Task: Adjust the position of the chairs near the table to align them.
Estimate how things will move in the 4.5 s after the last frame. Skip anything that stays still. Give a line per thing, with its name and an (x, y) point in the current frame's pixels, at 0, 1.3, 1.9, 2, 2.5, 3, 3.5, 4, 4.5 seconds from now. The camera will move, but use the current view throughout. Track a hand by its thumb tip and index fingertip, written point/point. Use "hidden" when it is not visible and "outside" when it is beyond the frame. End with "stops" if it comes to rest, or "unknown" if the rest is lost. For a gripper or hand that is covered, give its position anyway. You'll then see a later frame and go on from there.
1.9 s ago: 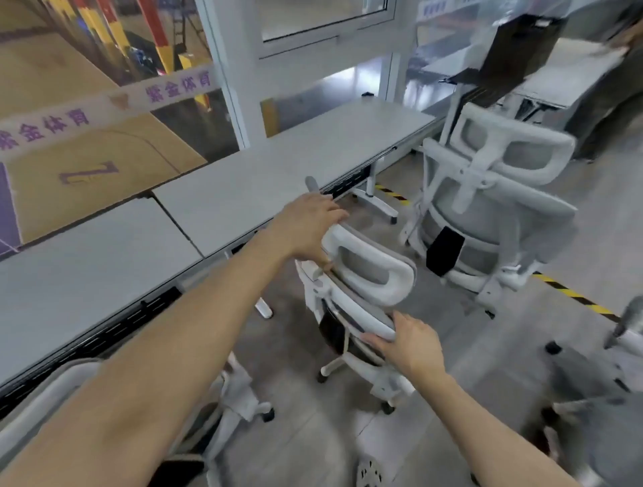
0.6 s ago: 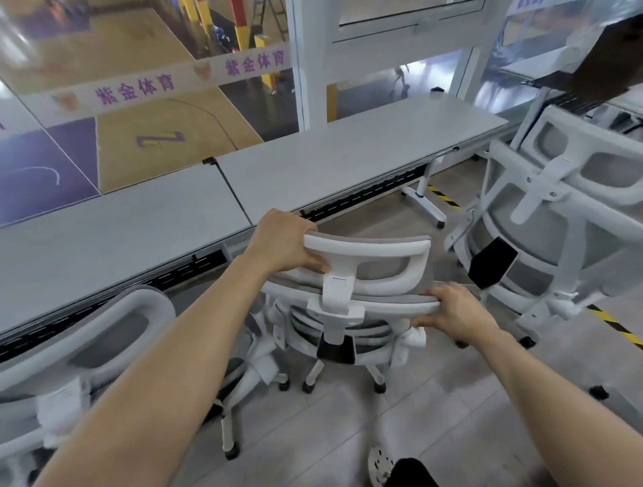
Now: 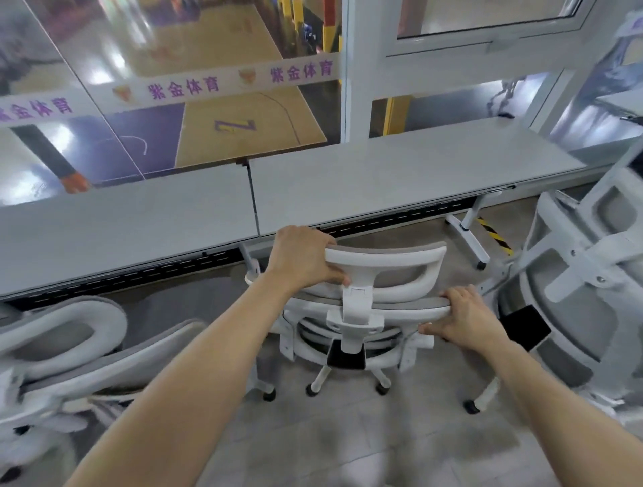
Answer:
white and grey office chair: (352, 316) (376, 312) (384, 316) (382, 316) (381, 308) (378, 307) (373, 302) (378, 299) (378, 299)
white and grey office chair: (573, 301) (573, 301) (573, 301) (573, 301) (573, 301) (573, 301) (573, 301) (573, 301) (577, 314)
left hand: (354, 280)/(326, 259) (459, 256)/(402, 250) (465, 261)/(437, 257) (461, 260)/(434, 256) (454, 242)/(424, 242) (445, 241)/(414, 245) (446, 243)/(411, 240) (568, 227)/(549, 194) outside
right hand: (417, 330)/(439, 304) (457, 305)/(466, 278) (485, 305)/(487, 279) (482, 304)/(482, 278) (465, 293)/(473, 269) (459, 294)/(468, 269) (459, 290)/(465, 265) (554, 285)/(563, 274) (639, 334)/outside

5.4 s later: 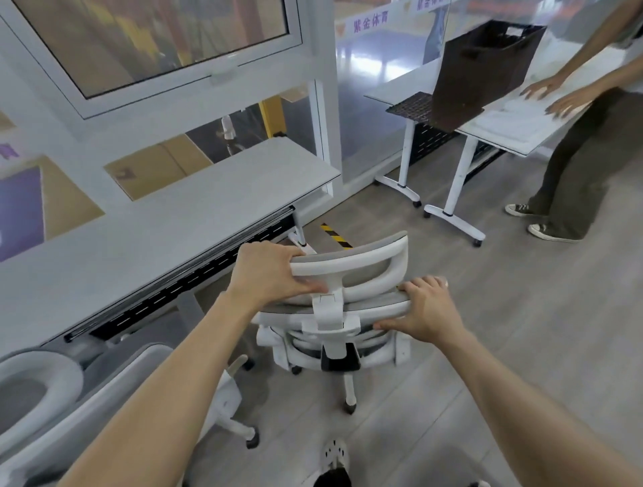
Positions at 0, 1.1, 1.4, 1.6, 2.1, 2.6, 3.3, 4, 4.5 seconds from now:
white and grey office chair: (337, 321) (360, 239) (365, 242) (364, 248) (352, 259) (359, 277) (340, 283) (328, 273) (330, 271)
left hand: (335, 286)/(306, 262) (378, 190)/(341, 196) (383, 195)/(349, 201) (382, 198)/(348, 208) (371, 208)/(336, 219) (383, 229)/(342, 233) (358, 234)/(321, 235) (343, 218)/(309, 218) (343, 215)/(311, 210)
right hand: (375, 327)/(402, 299) (398, 217)/(394, 200) (406, 221)/(400, 205) (405, 225)/(398, 212) (396, 238)/(393, 222) (408, 254)/(401, 234) (390, 257)/(385, 234) (374, 241)/(370, 224) (376, 235)/(370, 216)

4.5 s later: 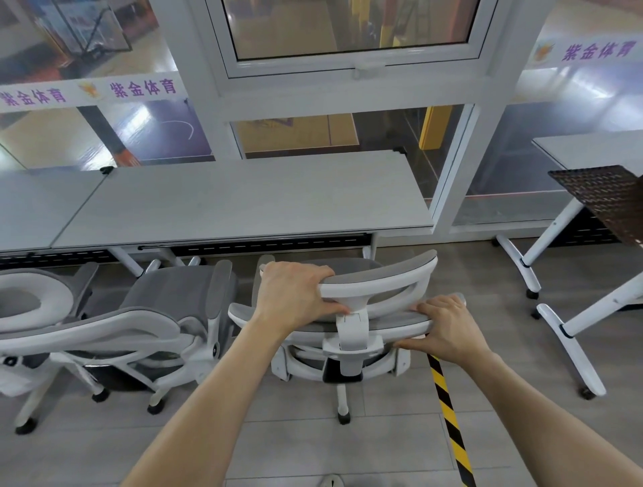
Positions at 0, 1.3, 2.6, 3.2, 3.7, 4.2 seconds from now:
white and grey office chair: (347, 329) (342, 317) stops
left hand: (353, 305)/(328, 276) outside unknown
right hand: (394, 343)/(411, 311) outside unknown

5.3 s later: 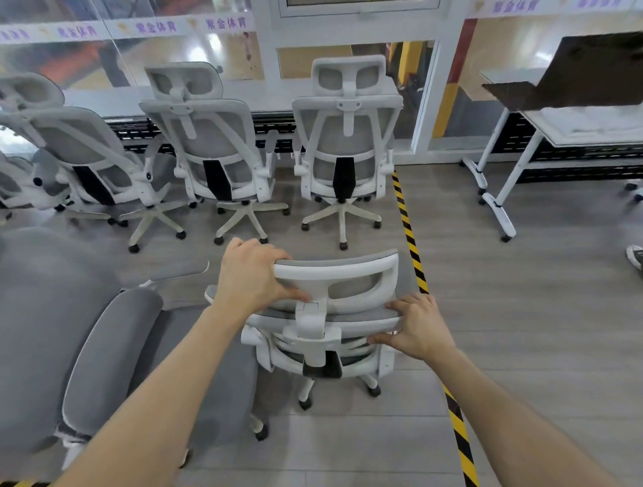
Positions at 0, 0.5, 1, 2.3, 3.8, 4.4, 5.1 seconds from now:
white and grey office chair: (321, 326) (325, 309) (346, 315) (355, 337) (368, 333) stops
white and grey office chair: (111, 356) (111, 356) (111, 356) (111, 356) (111, 356) (106, 354) (104, 308)
left hand: (318, 297)/(289, 271) (325, 270)/(299, 246) (363, 283)/(324, 265) (382, 324)/(344, 291) outside outside outside
right hand: (368, 339)/(385, 305) (369, 314)/(387, 288) (401, 325)/(413, 299) (426, 358)/(435, 324) outside outside outside

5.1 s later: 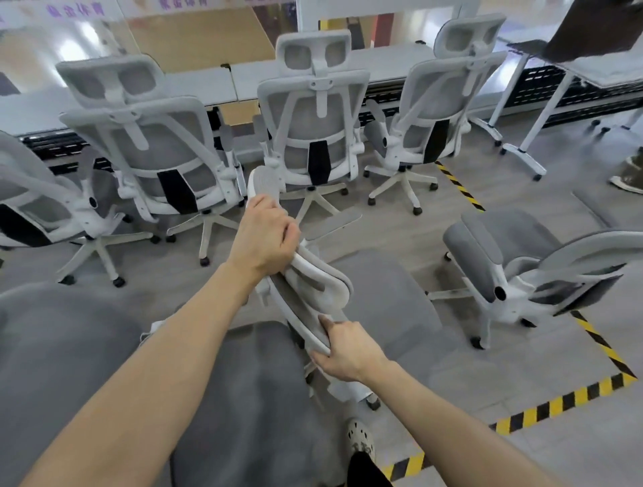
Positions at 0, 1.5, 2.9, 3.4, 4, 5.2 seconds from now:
white and grey office chair: (332, 301) (338, 248) (380, 306) (381, 304) (383, 301) (399, 297)
left hand: (287, 222)/(275, 241) (390, 185)/(360, 181) (511, 260)/(467, 263) (515, 256)/(462, 255) (520, 254)/(473, 257) (378, 403)/(366, 383)
right hand: (314, 348)/(324, 334) (410, 221)/(421, 210) (513, 304)/(510, 281) (517, 301)/(511, 276) (518, 299)/(514, 274) (486, 412)/(488, 384)

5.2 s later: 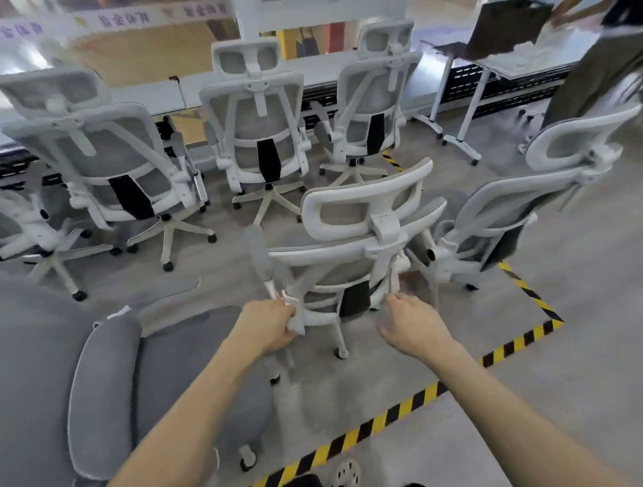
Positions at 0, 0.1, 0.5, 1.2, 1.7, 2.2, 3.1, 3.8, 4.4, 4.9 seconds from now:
white and grey office chair: (116, 387) (116, 387) (116, 387) (122, 377) (123, 375) (114, 350) (105, 304) (125, 285) (125, 300) (138, 329)
left hand: (296, 326)/(289, 315) (283, 337)/(277, 326) (159, 435)/(159, 414) outside outside outside outside (0, 227)/outside (1, 249)/outside outside
right hand: (382, 320)/(386, 302) (368, 338)/(375, 317) (267, 454)/(283, 438) outside outside outside outside (64, 264)/(110, 244) (65, 290)/(116, 266) (86, 337)/(134, 303)

